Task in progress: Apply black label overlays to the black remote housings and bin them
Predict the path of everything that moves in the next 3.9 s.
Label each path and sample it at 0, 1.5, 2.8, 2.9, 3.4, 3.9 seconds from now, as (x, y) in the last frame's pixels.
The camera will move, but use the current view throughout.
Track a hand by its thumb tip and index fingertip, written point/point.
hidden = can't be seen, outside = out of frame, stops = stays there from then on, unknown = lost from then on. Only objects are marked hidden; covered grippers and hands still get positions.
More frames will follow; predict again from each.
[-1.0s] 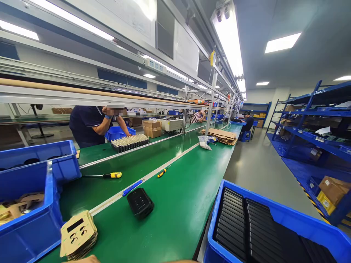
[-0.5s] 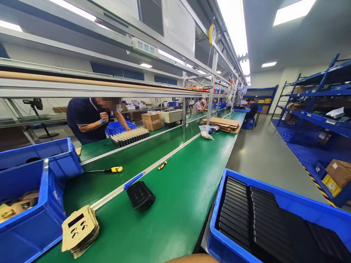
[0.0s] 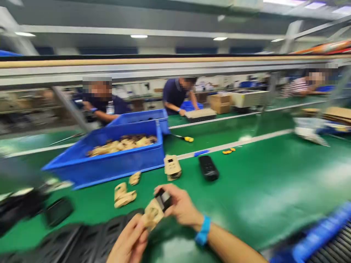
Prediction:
black label overlay: (164, 199) (183, 187) (156, 226) stops
right hand: (165, 210)/(158, 191) (189, 166)/(175, 175) (158, 210)/(157, 202) stops

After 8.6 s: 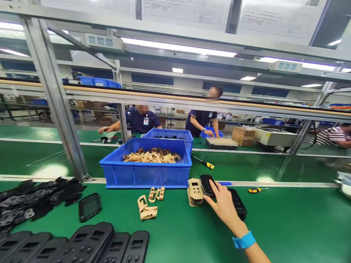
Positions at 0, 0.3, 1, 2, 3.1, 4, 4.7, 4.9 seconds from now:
black remote housing: (208, 186) (233, 197) stops
black label overlay: (208, 186) (233, 197) stops
black remote housing: (136, 248) (136, 248) (136, 248) (136, 248) outside outside stops
black label overlay: hidden hidden (190, 204) (204, 210) (196, 241) outside stops
tan backing paper: hidden hidden hidden (177, 241) (133, 209) stops
right hand: (207, 194)/(210, 181) (232, 201)/(235, 190) (199, 201)/(193, 195) (212, 212)/(201, 200) (203, 219)/(185, 212) (175, 249)/(173, 235) (176, 251)/(173, 236) (176, 251)/(175, 231)

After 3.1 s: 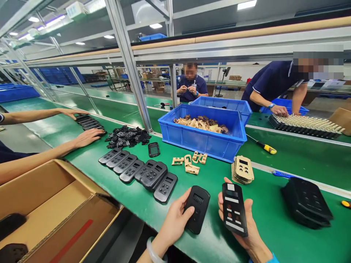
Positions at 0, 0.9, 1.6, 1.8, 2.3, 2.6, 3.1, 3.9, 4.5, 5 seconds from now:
stack of black remote housings: (306, 204) (306, 204) (306, 204) (306, 204) (306, 204) (306, 204) (306, 204) (307, 223) (308, 240) outside
black remote housing: (196, 209) (206, 215) (207, 216) (207, 216) (205, 216) (205, 214) (222, 199) hidden hidden hidden
black label overlay: (234, 209) (206, 215) (207, 215) (207, 215) (206, 216) (206, 214) (223, 200) hidden hidden hidden
left hand: (198, 208)/(195, 189) (199, 203)/(203, 198) (200, 203)/(203, 197) (204, 209)/(205, 197) (208, 220)/(204, 196) (213, 227)/(203, 195) (210, 243)/(194, 190) (265, 194)/(255, 187) (304, 259)/(281, 203) outside
right hand: (249, 197)/(226, 181) (212, 204)/(210, 193) (212, 205)/(210, 193) (212, 205)/(212, 191) (211, 205)/(210, 195) (211, 203)/(210, 194) (234, 190)/(231, 182) unknown

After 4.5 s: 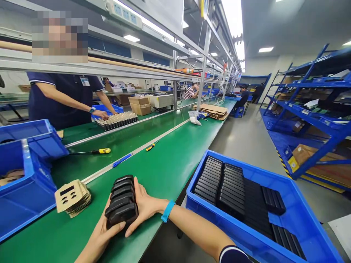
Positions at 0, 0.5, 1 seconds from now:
stack of black remote housings: (122, 202) (164, 230) (183, 244)
left hand: (125, 215)/(113, 193) (155, 262)/(168, 221) (171, 257)/(183, 243)
right hand: (126, 245)/(134, 177) outside/(178, 187) (200, 233)/(190, 211)

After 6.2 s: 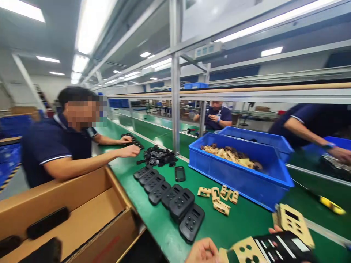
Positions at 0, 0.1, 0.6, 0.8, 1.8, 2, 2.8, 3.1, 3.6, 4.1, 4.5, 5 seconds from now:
black remote housing: (182, 202) (182, 202) (186, 197) (187, 199) outside outside outside outside outside outside outside outside
black label overlay: hidden hidden (287, 247) (283, 255) (245, 262) outside outside outside outside outside outside outside
tan backing paper: hidden (246, 249) (212, 184) stops

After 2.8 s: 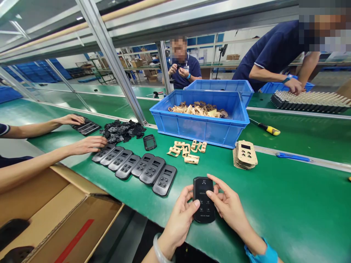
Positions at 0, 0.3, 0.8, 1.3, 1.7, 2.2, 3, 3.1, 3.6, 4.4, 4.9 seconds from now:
black remote housing: (203, 199) (204, 202) (202, 200) (201, 201) (201, 198) (200, 204) (198, 208) (198, 208) (196, 212) (200, 217) (201, 216)
black label overlay: (203, 199) (204, 202) (202, 200) (201, 202) (201, 199) (201, 205) (198, 208) (199, 208) (197, 212) (200, 217) (202, 216)
left hand: (200, 200)/(199, 186) (200, 197)/(200, 186) (211, 216)/(199, 182) (202, 201)/(197, 185) (213, 222)/(197, 181) (211, 231)/(197, 184) (200, 194)/(203, 199) (199, 194)/(202, 200) (199, 190)/(198, 203) (196, 187)/(206, 195) (195, 188)/(207, 190)
right hand: (208, 190)/(207, 175) (208, 189)/(206, 177) (209, 190)/(207, 178) (208, 192)/(206, 179) (210, 191)/(208, 178) (212, 189)/(204, 195) (207, 196)/(204, 208) (206, 196)/(204, 208) (207, 195)/(204, 207) (207, 193)/(198, 195) (208, 190)/(199, 194)

